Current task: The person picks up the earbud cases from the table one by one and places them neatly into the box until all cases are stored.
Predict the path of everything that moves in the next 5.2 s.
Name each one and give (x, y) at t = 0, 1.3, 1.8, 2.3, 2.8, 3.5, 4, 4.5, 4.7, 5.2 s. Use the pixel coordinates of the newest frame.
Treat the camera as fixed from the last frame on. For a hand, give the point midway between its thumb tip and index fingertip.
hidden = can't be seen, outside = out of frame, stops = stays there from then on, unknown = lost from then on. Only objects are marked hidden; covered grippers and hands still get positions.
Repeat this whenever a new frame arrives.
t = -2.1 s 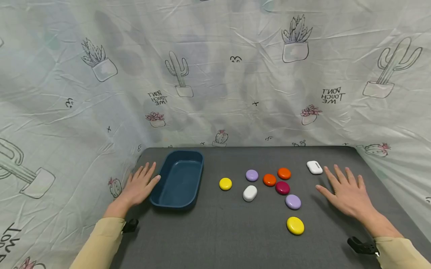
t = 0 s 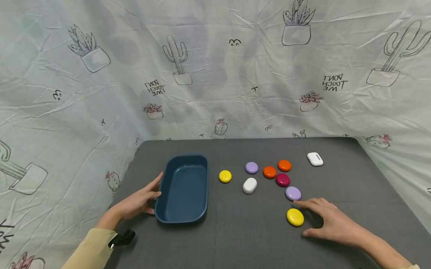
dark blue plastic box: (182, 189) (186, 200) (187, 197) stops
round yellow earbud case: (295, 217) (295, 217) (295, 217) (290, 207) (262, 182) (219, 167) (199, 175) (192, 191) (192, 193) (195, 192)
right hand: (297, 220) (292, 218) (292, 219) (288, 210) (260, 185) (216, 170) (196, 177) (188, 193) (187, 196) (187, 190)

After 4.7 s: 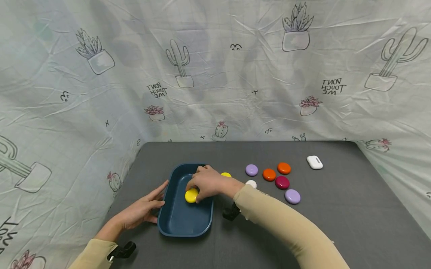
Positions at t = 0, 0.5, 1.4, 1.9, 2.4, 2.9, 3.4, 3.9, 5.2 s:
round lavender earbud case: (292, 196) (292, 196) (292, 196) (292, 196) (292, 196) (292, 196) (291, 193) (292, 191) (282, 173)
right hand: (188, 198) (187, 193) (237, 167) (276, 174) (291, 186) (292, 193) (290, 196) (291, 194) (280, 175)

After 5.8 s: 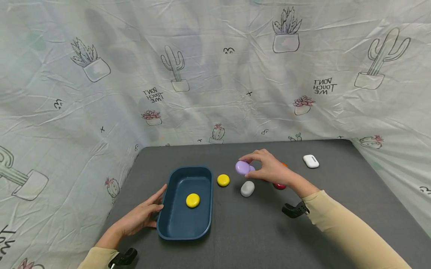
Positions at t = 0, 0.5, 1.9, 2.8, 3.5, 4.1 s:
round lavender earbud case: (242, 167) (213, 171) (179, 201) (177, 204) stops
right hand: (241, 170) (211, 173) (174, 202) (202, 176) (274, 158) (309, 151)

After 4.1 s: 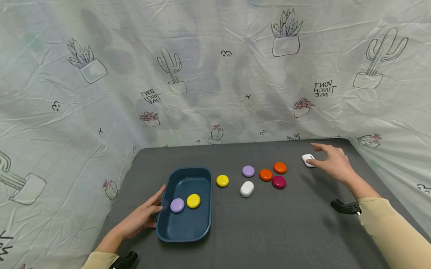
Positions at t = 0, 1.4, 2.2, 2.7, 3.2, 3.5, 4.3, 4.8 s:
white rectangular earbud case: (308, 160) (310, 161) (310, 167) (310, 165) (306, 162) (295, 158) (239, 161) (205, 171)
right hand: (308, 153) (311, 162) (314, 169) (313, 167) (308, 164) (296, 160) (239, 164) (204, 174)

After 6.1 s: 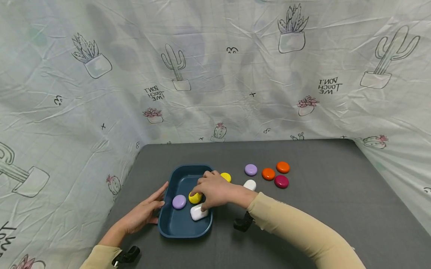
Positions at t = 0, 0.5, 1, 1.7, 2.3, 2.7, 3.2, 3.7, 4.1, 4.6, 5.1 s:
round orange earbud case: (283, 167) (283, 167) (283, 167) (283, 167) (283, 167) (285, 168) (285, 168) (285, 168) (284, 166) (265, 157) (229, 165)
right hand: (193, 206) (201, 192) (236, 174) (280, 163) (286, 166) (284, 168) (283, 169) (283, 169) (283, 167) (262, 159) (227, 168)

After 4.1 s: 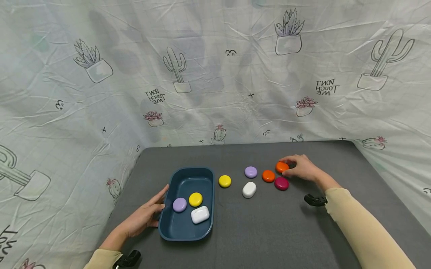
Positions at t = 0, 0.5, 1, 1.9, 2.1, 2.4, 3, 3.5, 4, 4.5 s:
round orange earbud case: (282, 167) (263, 159) (227, 166) (203, 184) (204, 187) (204, 191) stops
right hand: (280, 168) (260, 161) (224, 168) (199, 188) (200, 190) (203, 183) (223, 169) (252, 164) (269, 163) (274, 172)

